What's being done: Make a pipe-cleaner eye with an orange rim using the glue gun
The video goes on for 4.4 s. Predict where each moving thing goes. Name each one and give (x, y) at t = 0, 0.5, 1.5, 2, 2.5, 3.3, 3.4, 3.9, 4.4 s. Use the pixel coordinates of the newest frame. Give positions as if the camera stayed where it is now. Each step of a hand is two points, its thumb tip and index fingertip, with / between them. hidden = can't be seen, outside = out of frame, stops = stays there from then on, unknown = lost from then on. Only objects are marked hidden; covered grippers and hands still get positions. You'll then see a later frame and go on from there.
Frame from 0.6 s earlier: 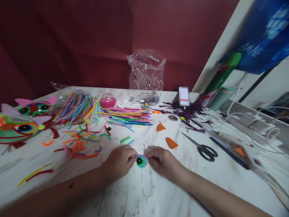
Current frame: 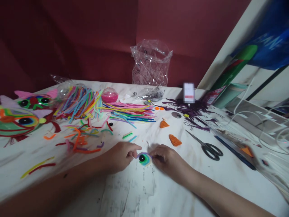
left hand: (130, 156)/(142, 154) (135, 160)/(142, 161) (136, 165)/(141, 160) (133, 158)/(140, 161) (134, 158)/(139, 162) (135, 156)/(140, 162) (135, 157)/(140, 162) (133, 159)/(142, 161) (136, 155)/(141, 157)

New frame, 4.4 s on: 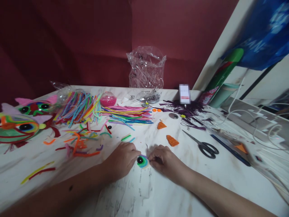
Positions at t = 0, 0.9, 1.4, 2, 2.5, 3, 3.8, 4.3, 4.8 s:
left hand: (135, 156)/(140, 158) (135, 155)/(137, 160) (133, 156)/(138, 156) (130, 159)/(138, 161) (131, 163)/(140, 160) (136, 162)/(140, 158) (136, 159)/(137, 162) (142, 167)/(137, 163) (139, 161)/(139, 164)

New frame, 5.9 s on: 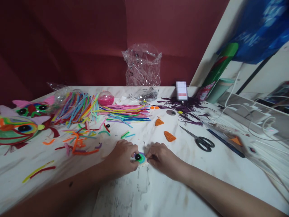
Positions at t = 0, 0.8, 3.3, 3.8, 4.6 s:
light purple pipe cleaner piece: (140, 153) (140, 153) (144, 154) (139, 152) (105, 145)
left hand: (134, 161)/(135, 159) (136, 161)/(134, 158) (134, 158)/(131, 159) (130, 145)/(130, 145) (61, 140)/(62, 146)
right hand: (151, 159)/(148, 163) (151, 159)/(148, 162) (146, 156)/(146, 159) (144, 151)/(145, 155) (112, 144)/(113, 148)

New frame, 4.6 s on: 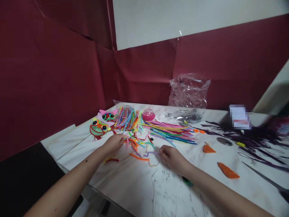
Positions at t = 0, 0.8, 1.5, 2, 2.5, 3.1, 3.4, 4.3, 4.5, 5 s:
red pipe cleaner piece: (141, 139) (133, 137) (156, 151) (171, 153) (181, 156) (189, 170) (191, 172) stops
left hand: (123, 139)/(123, 143) (127, 136)/(128, 140) (151, 147)/(151, 151) (162, 151)/(160, 157) (169, 153)/(167, 159) (180, 171)/(181, 175) (177, 173)/(185, 174) (178, 172)/(184, 177) stops
right hand: (162, 154)/(162, 158) (137, 141)/(137, 146) (157, 153)/(157, 162) (176, 157)/(170, 153) (189, 164)/(188, 169) (200, 179)/(194, 179) (207, 182)/(196, 183) (203, 182)/(195, 179) (206, 183)/(199, 181) (205, 184)/(197, 185)

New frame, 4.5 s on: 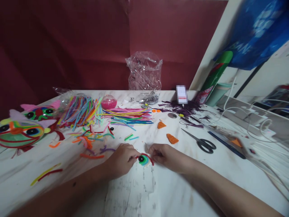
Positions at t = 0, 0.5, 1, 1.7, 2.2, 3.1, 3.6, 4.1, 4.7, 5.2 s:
red pipe cleaner piece: (145, 154) (145, 154) (145, 154) (143, 154) (145, 156) (146, 155) (144, 154) (136, 136) (95, 139) (95, 139)
left hand: (135, 158)/(141, 160) (133, 158)/(141, 161) (130, 161)/(141, 160) (132, 161)/(140, 162) (135, 163)/(144, 161) (136, 162)/(143, 158) (134, 158)/(134, 160) (123, 141)/(127, 142) (81, 138)/(84, 138) (87, 130)/(84, 128)
right hand: (156, 159)/(151, 159) (156, 160)/(150, 164) (156, 162)/(149, 164) (156, 163)/(150, 165) (155, 163)/(147, 164) (154, 162)/(149, 164) (150, 156)/(150, 159) (147, 155)/(149, 159) (148, 156)/(146, 156) (148, 156)/(147, 156)

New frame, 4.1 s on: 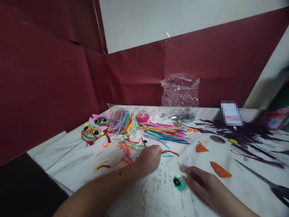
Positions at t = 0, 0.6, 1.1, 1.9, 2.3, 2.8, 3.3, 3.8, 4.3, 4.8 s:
light purple pipe cleaner piece: (144, 160) (144, 160) (144, 160) (144, 160) (144, 160) (144, 160) (144, 160) (143, 162) (173, 170) (174, 185)
red pipe cleaner piece: (170, 152) (133, 146) stops
left hand: (159, 154)/(162, 156) (123, 142)/(125, 143) (126, 136)/(124, 134) (140, 135)/(139, 133) (129, 138)/(129, 140) (143, 142)/(143, 145) (129, 141)/(129, 144) (138, 158)/(138, 161) (162, 167)/(165, 172) (162, 181)/(164, 188)
right hand: (186, 176)/(188, 182) (187, 178)/(184, 178) (187, 179)/(185, 178) (189, 180)/(186, 179) (190, 179)/(186, 179) (189, 180)/(186, 180) (190, 180)/(187, 182) (190, 180)/(188, 181) (186, 177)/(184, 181) (186, 188)/(184, 195)

